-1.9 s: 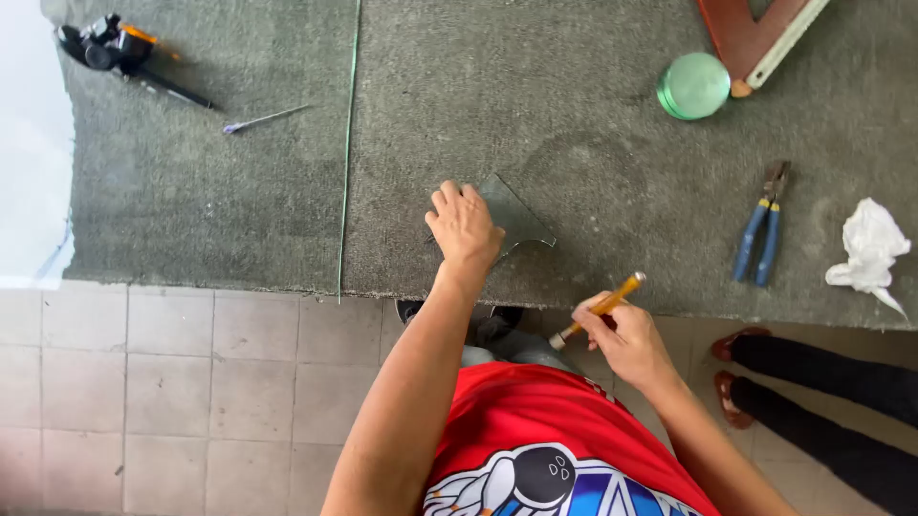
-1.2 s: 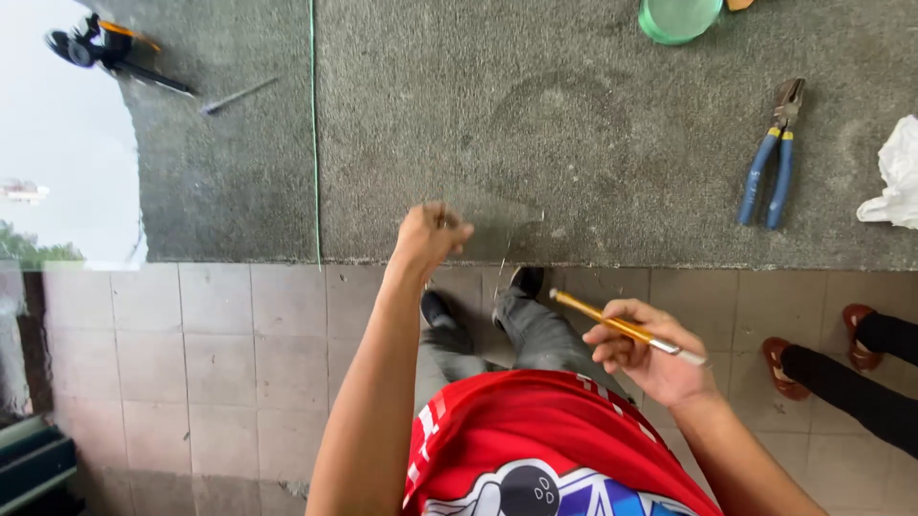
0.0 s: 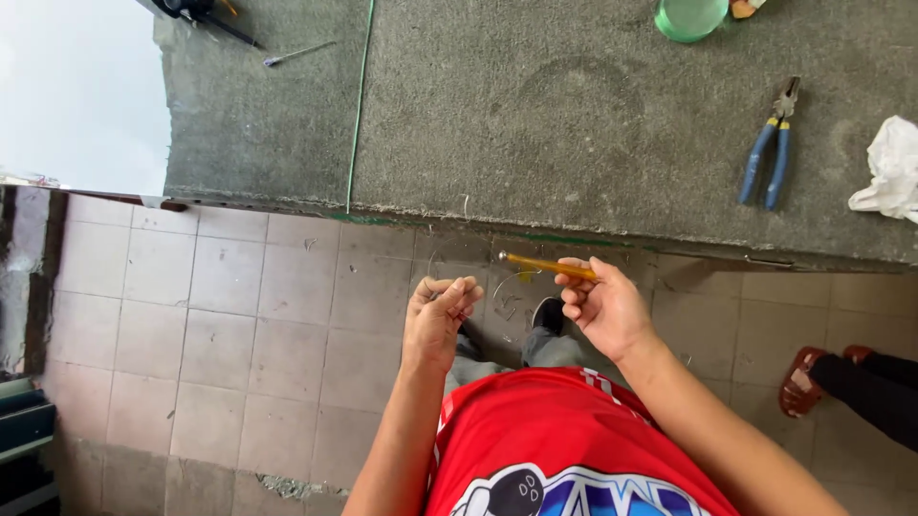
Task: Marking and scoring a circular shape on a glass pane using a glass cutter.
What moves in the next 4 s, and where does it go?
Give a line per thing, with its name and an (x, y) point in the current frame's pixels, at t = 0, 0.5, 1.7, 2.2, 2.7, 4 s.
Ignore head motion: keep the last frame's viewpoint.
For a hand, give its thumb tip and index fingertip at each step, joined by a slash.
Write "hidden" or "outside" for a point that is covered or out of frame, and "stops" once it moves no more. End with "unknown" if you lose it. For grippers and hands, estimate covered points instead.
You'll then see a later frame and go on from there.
small clear glass piece: (462, 264) (466, 263) (467, 226) (486, 153) (471, 136) (471, 136)
yellow-handled glass cutter: (562, 268) (572, 262) (616, 266) (649, 182) (587, 145) (527, 151)
left hand: (464, 279)/(448, 286) (470, 275)/(456, 286) (458, 235)/(455, 242) (462, 150)/(462, 153) (415, 179)/(417, 179) (440, 131)/(418, 137)
right hand: (592, 261)/(565, 260) (599, 256)/(572, 256) (625, 251)/(609, 259) (633, 196)/(623, 180) (550, 147)/(551, 148) (507, 137)/(516, 141)

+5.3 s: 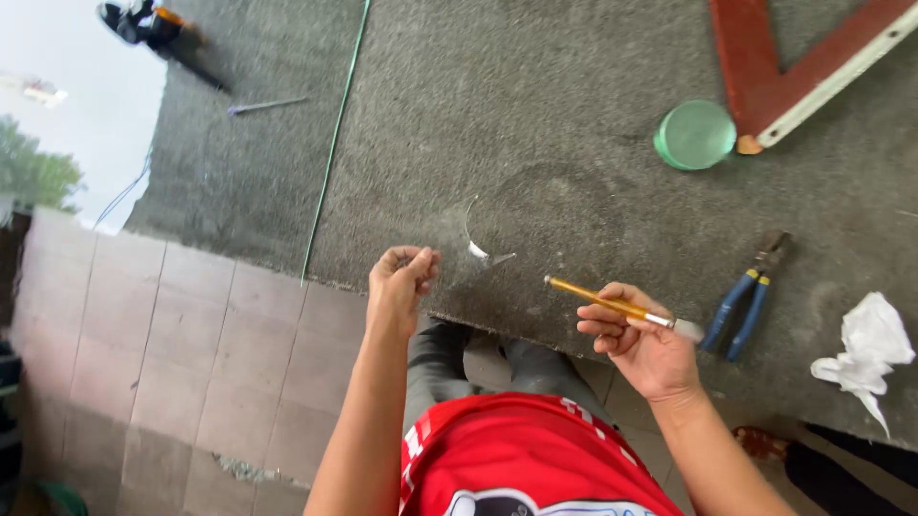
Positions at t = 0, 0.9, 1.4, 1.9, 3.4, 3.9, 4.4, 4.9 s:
small clear glass piece: (442, 236) (356, 394) (362, 404) (372, 394) (374, 408) (382, 405) (387, 426) (395, 411)
yellow-handled glass cutter: (621, 307) (463, 413) (468, 413) (494, 418) (485, 398) (486, 393) (473, 440) (455, 434)
left hand: (428, 252)/(420, 254) (343, 414)/(340, 416) (352, 419)/(349, 422) (356, 410)/(353, 411) (366, 430)/(364, 425) (372, 422)/(370, 417) (389, 458)/(392, 441) (396, 453)/(406, 423)
right hand: (631, 316)/(607, 292) (486, 397)/(462, 403) (489, 400)/(466, 404) (506, 412)/(494, 407) (512, 384)/(489, 393) (507, 378)/(489, 385) (445, 409)/(445, 417) (428, 404)/(430, 416)

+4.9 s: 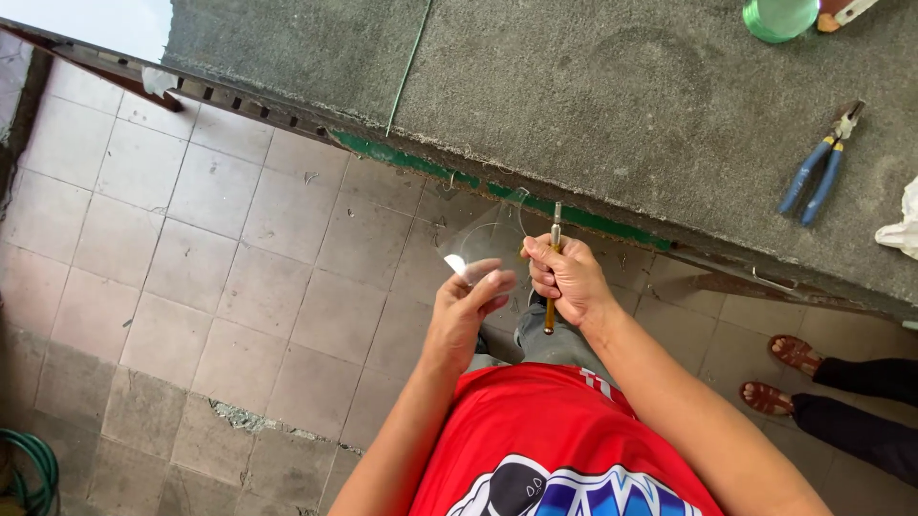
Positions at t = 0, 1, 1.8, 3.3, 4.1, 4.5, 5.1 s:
small clear glass piece: (486, 251) (482, 242) (482, 245) (475, 250) (500, 182) (549, 95) (542, 86)
yellow-handled glass cutter: (552, 268) (581, 234) (597, 232) (568, 244) (685, 242) (726, 108) (643, 115)
left hand: (499, 275)/(499, 262) (484, 258)/(483, 258) (479, 263)/(481, 257) (467, 260)/(474, 259) (491, 180)/(491, 174) (544, 93)/(540, 83) (523, 72)/(483, 50)
right hand: (526, 238)/(526, 253) (616, 202)/(589, 221) (631, 223)/(602, 222) (599, 247)/(577, 239) (698, 204)/(698, 194) (700, 120)/(683, 111) (615, 115)/(608, 108)

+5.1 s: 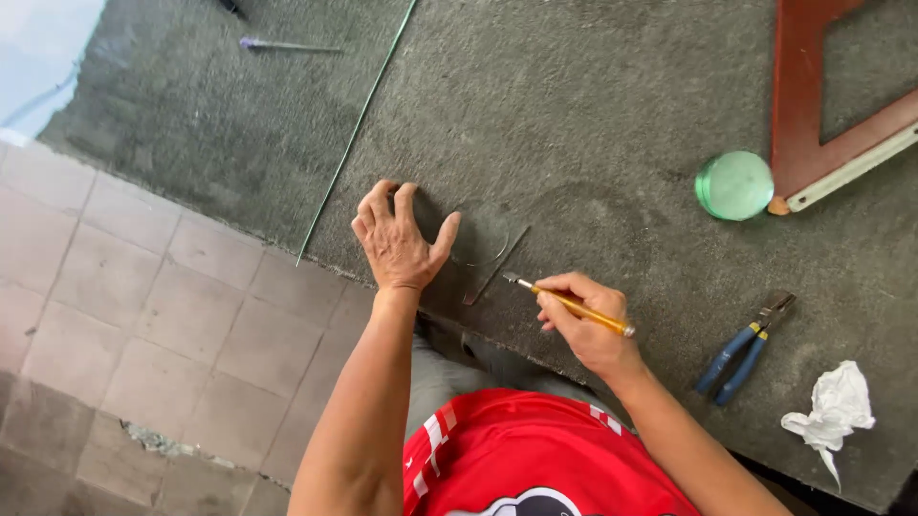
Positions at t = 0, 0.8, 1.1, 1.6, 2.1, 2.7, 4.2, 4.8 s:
small clear glass piece: (476, 239) (476, 239) (476, 239) (476, 239) (482, 230) (484, 241) (424, 384) (410, 370)
yellow-handled glass cutter: (571, 305) (542, 294) (533, 295) (539, 300) (594, 310) (632, 409) (511, 410) (556, 451)
left hand: (456, 220)/(414, 190) (459, 224)/(414, 187) (459, 224)/(412, 185) (466, 228)/(432, 194) (474, 237)/(441, 208) (490, 250)/(437, 202) (422, 378)/(417, 379) (403, 375)/(401, 367)
right hand: (543, 297)/(537, 285) (516, 280)/(521, 279) (506, 278)/(518, 287) (513, 290)/(526, 292) (589, 315)/(591, 287) (613, 411)/(603, 393) (538, 404)/(513, 399) (579, 419)/(552, 427)

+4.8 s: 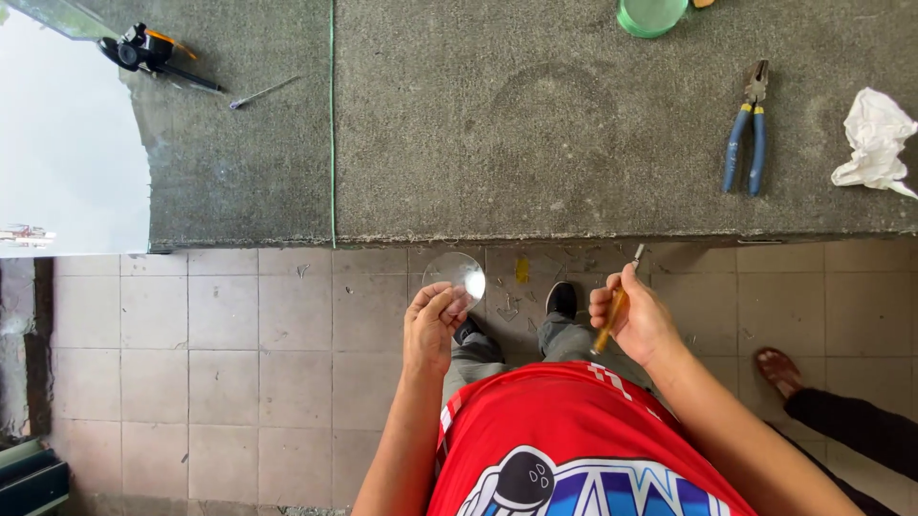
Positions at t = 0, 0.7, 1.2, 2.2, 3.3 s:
small clear glass piece: (455, 282) (438, 280) (416, 349) (509, 192) (476, 196)
yellow-handled glass cutter: (617, 300) (535, 303) (680, 167) (728, 42) (728, 42)
blue-handled pliers: (749, 128) (749, 128) (749, 128) (759, 161) (575, 241)
left hand: (451, 290)/(449, 287) (441, 286)/(434, 285) (386, 361)/(402, 361) (509, 194)/(496, 199) (481, 196)/(470, 205)
right hand: (624, 264)/(605, 283) (518, 289)/(517, 293) (670, 187)/(682, 152) (750, 176)/(756, 173) (601, 264)/(580, 266)

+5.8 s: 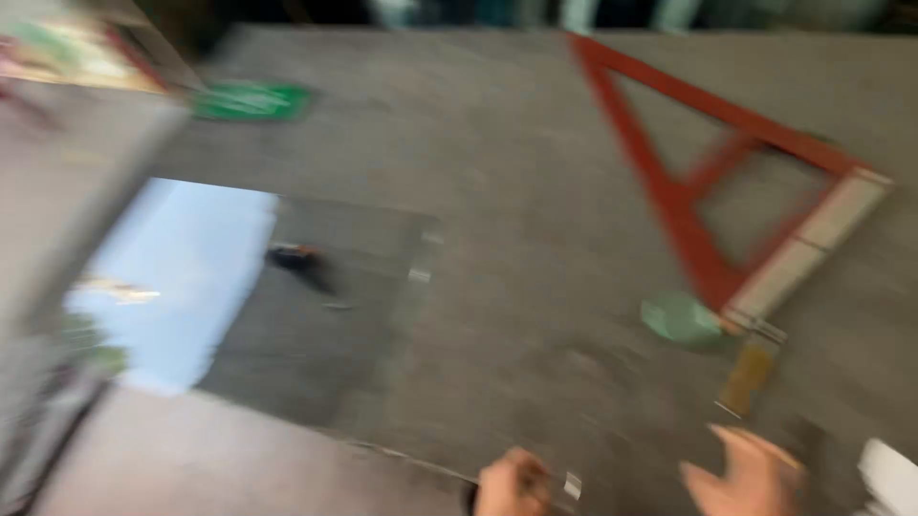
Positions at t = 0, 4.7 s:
left hand: (534, 481)/(545, 476) outside
right hand: (691, 463)/(712, 429) (692, 419)/(694, 416)

